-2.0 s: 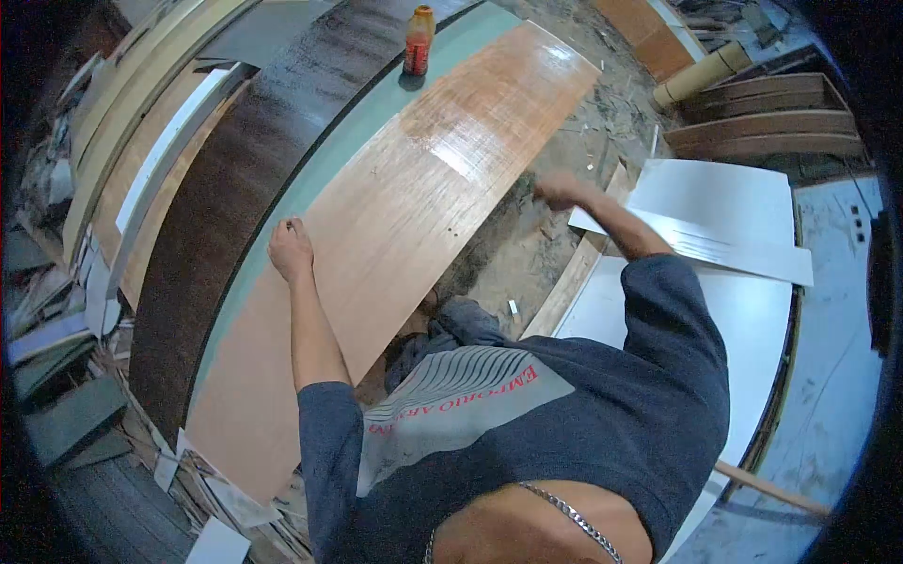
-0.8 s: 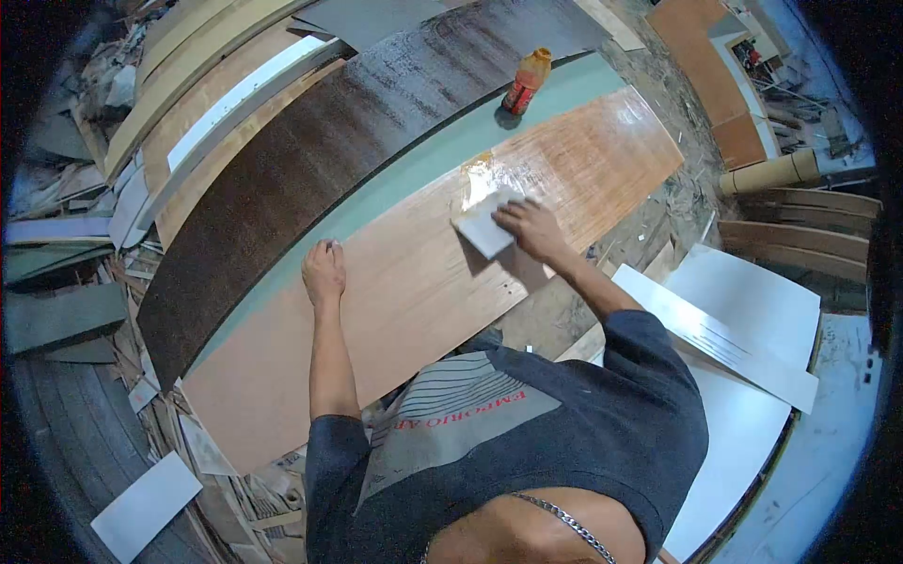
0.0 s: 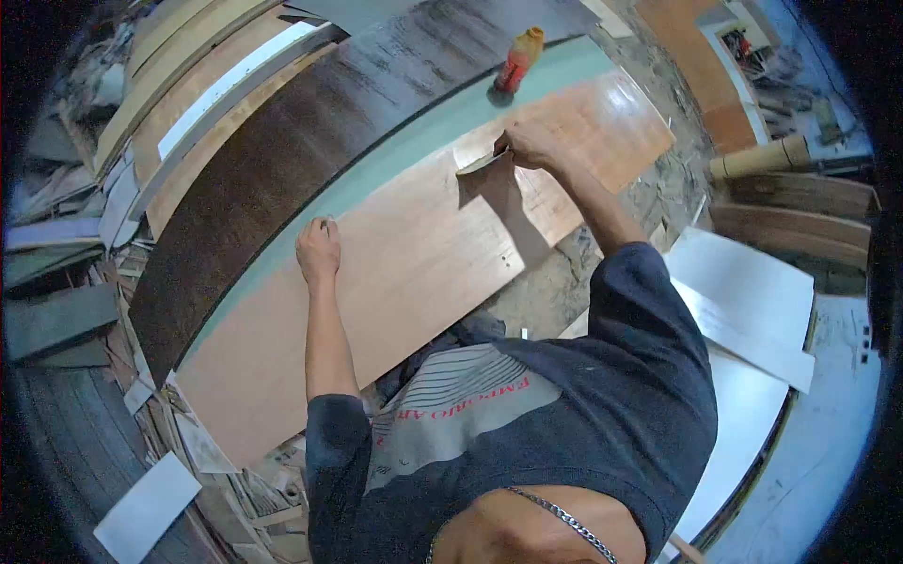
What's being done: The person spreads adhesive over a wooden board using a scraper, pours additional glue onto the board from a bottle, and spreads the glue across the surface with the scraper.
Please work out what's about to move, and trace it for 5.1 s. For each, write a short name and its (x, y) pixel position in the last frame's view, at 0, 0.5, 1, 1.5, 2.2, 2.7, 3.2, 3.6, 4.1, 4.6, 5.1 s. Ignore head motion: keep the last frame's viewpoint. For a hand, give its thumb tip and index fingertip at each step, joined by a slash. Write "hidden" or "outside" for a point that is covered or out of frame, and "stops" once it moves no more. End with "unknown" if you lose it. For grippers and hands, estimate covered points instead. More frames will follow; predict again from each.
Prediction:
white rectangular scraper: (483, 164) (566, 303) (486, 211) (444, 168) (450, 148) (491, 238) (535, 312) (427, 201) (421, 247) (427, 163) (470, 257)
left hand: (331, 219)/(325, 222) (333, 222)/(326, 220) (310, 246)/(298, 243) stops
right hand: (509, 153)/(496, 149) (588, 304)/(583, 296) (517, 219)/(498, 202) (466, 174)/(454, 158) (477, 151)/(470, 143) (522, 231)/(513, 223) (557, 332)/(549, 317) (447, 203)/(435, 190) (450, 242)/(435, 233) (451, 160)/(453, 160) (500, 246)/(489, 242)

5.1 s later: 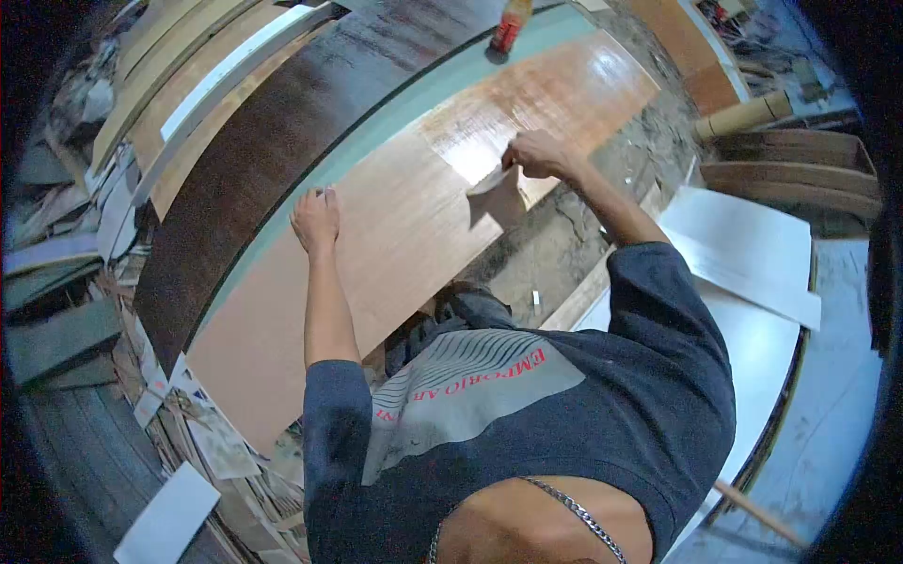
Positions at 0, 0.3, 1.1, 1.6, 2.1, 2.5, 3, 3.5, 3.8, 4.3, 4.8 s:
white rectangular scraper: (492, 180) (568, 269) (417, 137) (430, 155) (439, 168) (581, 289) (596, 259) (598, 293) (585, 264) (561, 321) (537, 349)
plastic glue bottle with red label: (511, 23) (511, 23) (511, 23) (511, 23) (511, 23) (511, 23) (511, 23) (522, 14) (478, 42) (354, 141) (372, 130)
left hand: (330, 188)/(320, 191) (329, 184)/(319, 186) (329, 189)/(321, 193) (330, 188)/(322, 191) (330, 189)/(322, 193) (331, 196)/(323, 196) (470, 65)/(446, 53) (545, 27)/(516, 14) (466, 66)/(463, 37) (341, 163)/(360, 132) (374, 136)/(374, 129)
right hand: (520, 167)/(509, 166) (591, 270)/(581, 261) (437, 138)/(426, 125) (458, 150)/(443, 143) (465, 161)/(454, 159) (588, 300)/(576, 293) (594, 270)/(596, 269) (602, 297)/(601, 297) (591, 269)/(592, 270) (563, 328)/(566, 327) (534, 356)/(537, 359)

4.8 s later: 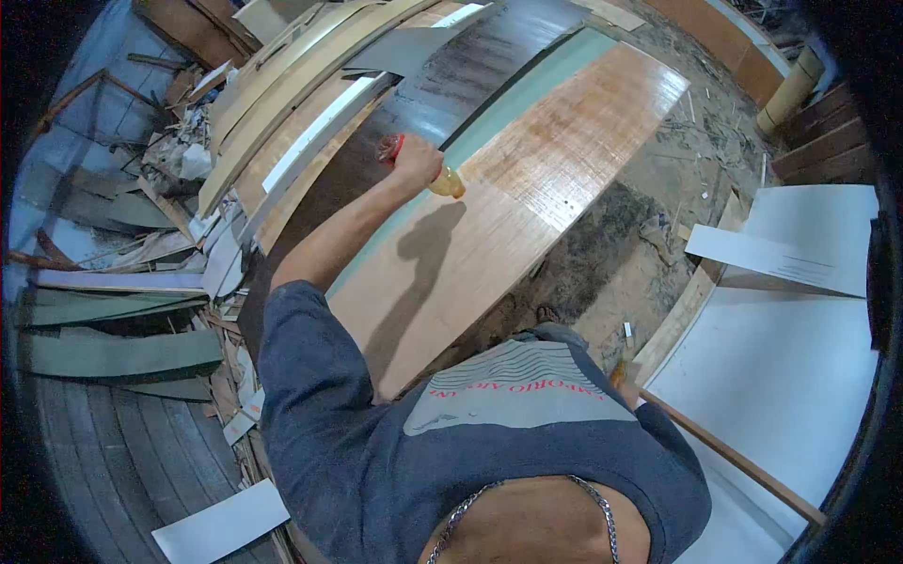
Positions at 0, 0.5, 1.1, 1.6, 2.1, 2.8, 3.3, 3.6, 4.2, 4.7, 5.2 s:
white rectangular scraper: (618, 372) (642, 312) (639, 312) (637, 307) (639, 313) (641, 308) (638, 307) (636, 301) (637, 295) (635, 308) (636, 290)
plastic glue bottle with red label: (423, 166) (438, 149) (442, 149) (443, 148) (439, 158) (442, 171) (435, 174) (430, 178) (434, 173) (432, 199) (361, 287)
left hand: (426, 171)/(426, 166) (442, 151)/(444, 148) (441, 153)/(443, 147) (436, 165)/(451, 140) (435, 178)/(441, 153) (440, 193)/(442, 164) (434, 188)/(433, 172) (431, 196)/(432, 166) (435, 191)/(433, 167) (426, 220)/(425, 192) (353, 291)/(352, 273)
right hand: (615, 379)/(620, 383) (644, 315)/(647, 314) (639, 314)/(644, 319) (641, 309)/(645, 311) (641, 317)/(645, 317) (640, 309)/(644, 311) (639, 308)/(644, 312) (638, 303)/(643, 305) (638, 296)/(637, 297) (636, 310)/(641, 311) (638, 291)/(642, 288)

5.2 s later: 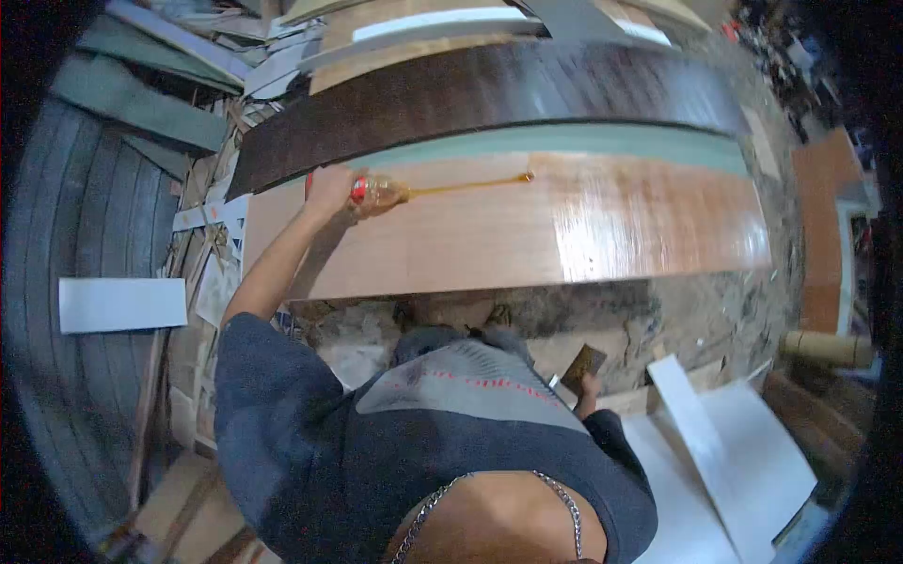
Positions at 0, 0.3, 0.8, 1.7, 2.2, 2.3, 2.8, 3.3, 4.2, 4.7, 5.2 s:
white rectangular scraper: (583, 368) (589, 360) (324, 231) (416, 263) (528, 204) (533, 192) (543, 208) (538, 162) (554, 260) (594, 298) (512, 174)
plastic glue bottle with red label: (361, 190) (278, 228) (241, 248) (223, 194) (257, 221) (253, 229) (260, 245) (260, 247) (259, 246) (255, 231) (248, 234)
left hand: (352, 189)/(364, 171) (276, 250)/(280, 209) (241, 270)/(236, 238) (233, 220)/(221, 197) (272, 217)/(247, 217) (271, 223)/(245, 228) (285, 234)/(263, 248) (288, 239)/(274, 252) (290, 238)/(282, 251) (281, 233)/(268, 242) (276, 231)/(267, 245)
right hand: (584, 371)/(589, 370) (591, 370)/(599, 373) (339, 243)/(322, 218) (432, 274)/(425, 259) (549, 221)/(540, 201) (552, 208)/(543, 189) (564, 219)/(554, 200) (556, 174)/(552, 167) (585, 260)/(575, 255) (600, 328)/(605, 312) (531, 185)/(525, 168)

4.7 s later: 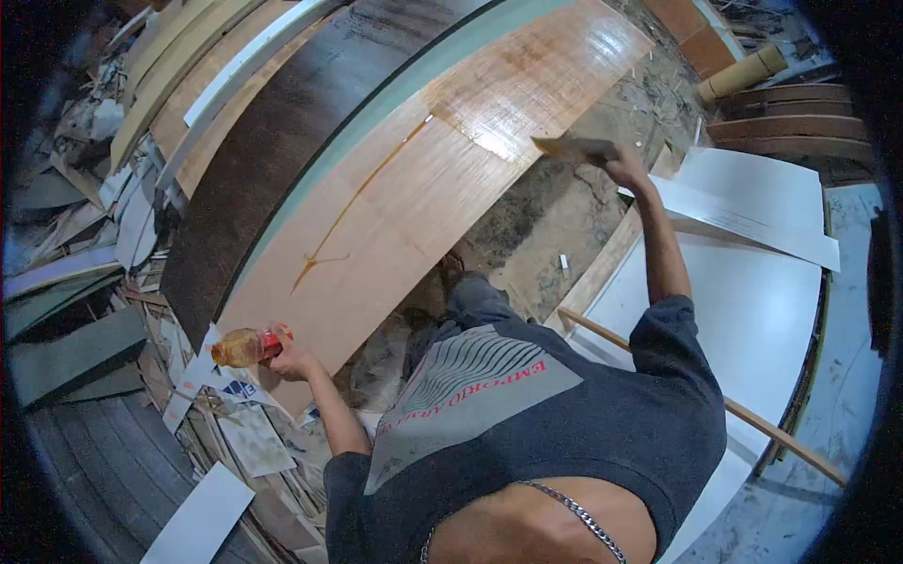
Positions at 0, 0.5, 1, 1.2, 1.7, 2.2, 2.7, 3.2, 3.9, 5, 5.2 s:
white rectangular scraper: (571, 148) (434, 105) (440, 146) (435, 162) (420, 101) (558, 194) (451, 149) (399, 124) (397, 128) (394, 138) (432, 166)
left hand: (275, 324)/(268, 344) (269, 326)/(270, 348) (269, 325)/(274, 349) (270, 327)/(274, 348) (273, 328)/(276, 350) (274, 326)/(277, 348) (263, 329)/(250, 347) (268, 332)/(261, 352) (265, 329)/(263, 349) stops
right hand: (595, 164)/(587, 152) (457, 102)/(441, 94) (460, 144)/(446, 134) (453, 155)/(441, 149) (443, 91)/(439, 90) (576, 200)/(561, 198) (490, 154)/(460, 142) (413, 120)/(404, 112) (414, 129)/(403, 115) (411, 119)/(413, 116) (459, 147)/(450, 148)

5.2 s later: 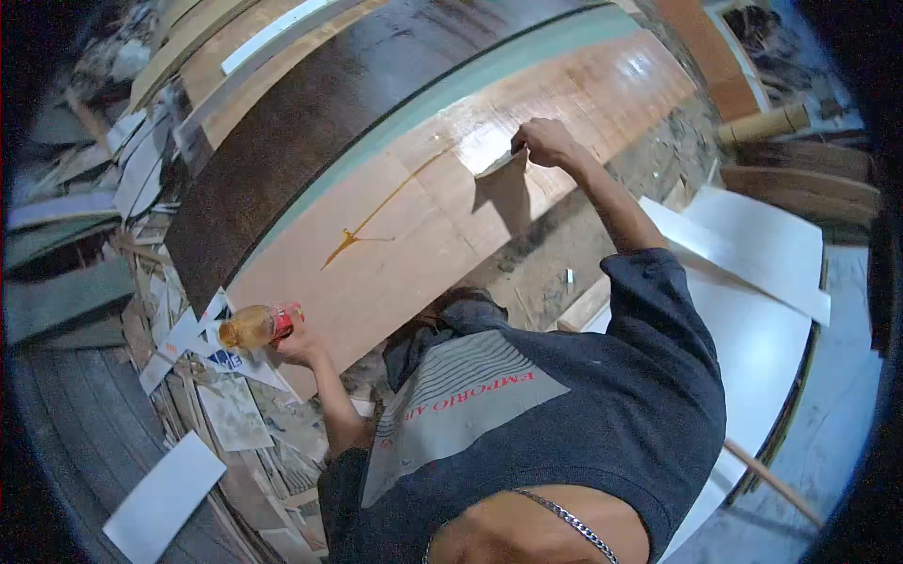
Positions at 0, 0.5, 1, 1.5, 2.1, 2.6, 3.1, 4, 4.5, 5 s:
white rectangular scraper: (498, 164) (564, 238) (445, 147) (436, 147) (427, 150) (434, 134) (467, 185) (400, 160) (419, 220) (402, 164)
left hand: (291, 301)/(284, 318) (288, 313)/(271, 318) stops
right hand: (528, 152)/(519, 150) (586, 249)/(577, 235) (469, 148)/(457, 134) (456, 152)/(445, 136) (449, 147)/(443, 141) (462, 133)/(452, 126) (495, 169)/(488, 167) (425, 163)/(413, 146) (447, 217)/(425, 204) (415, 164)/(411, 154)

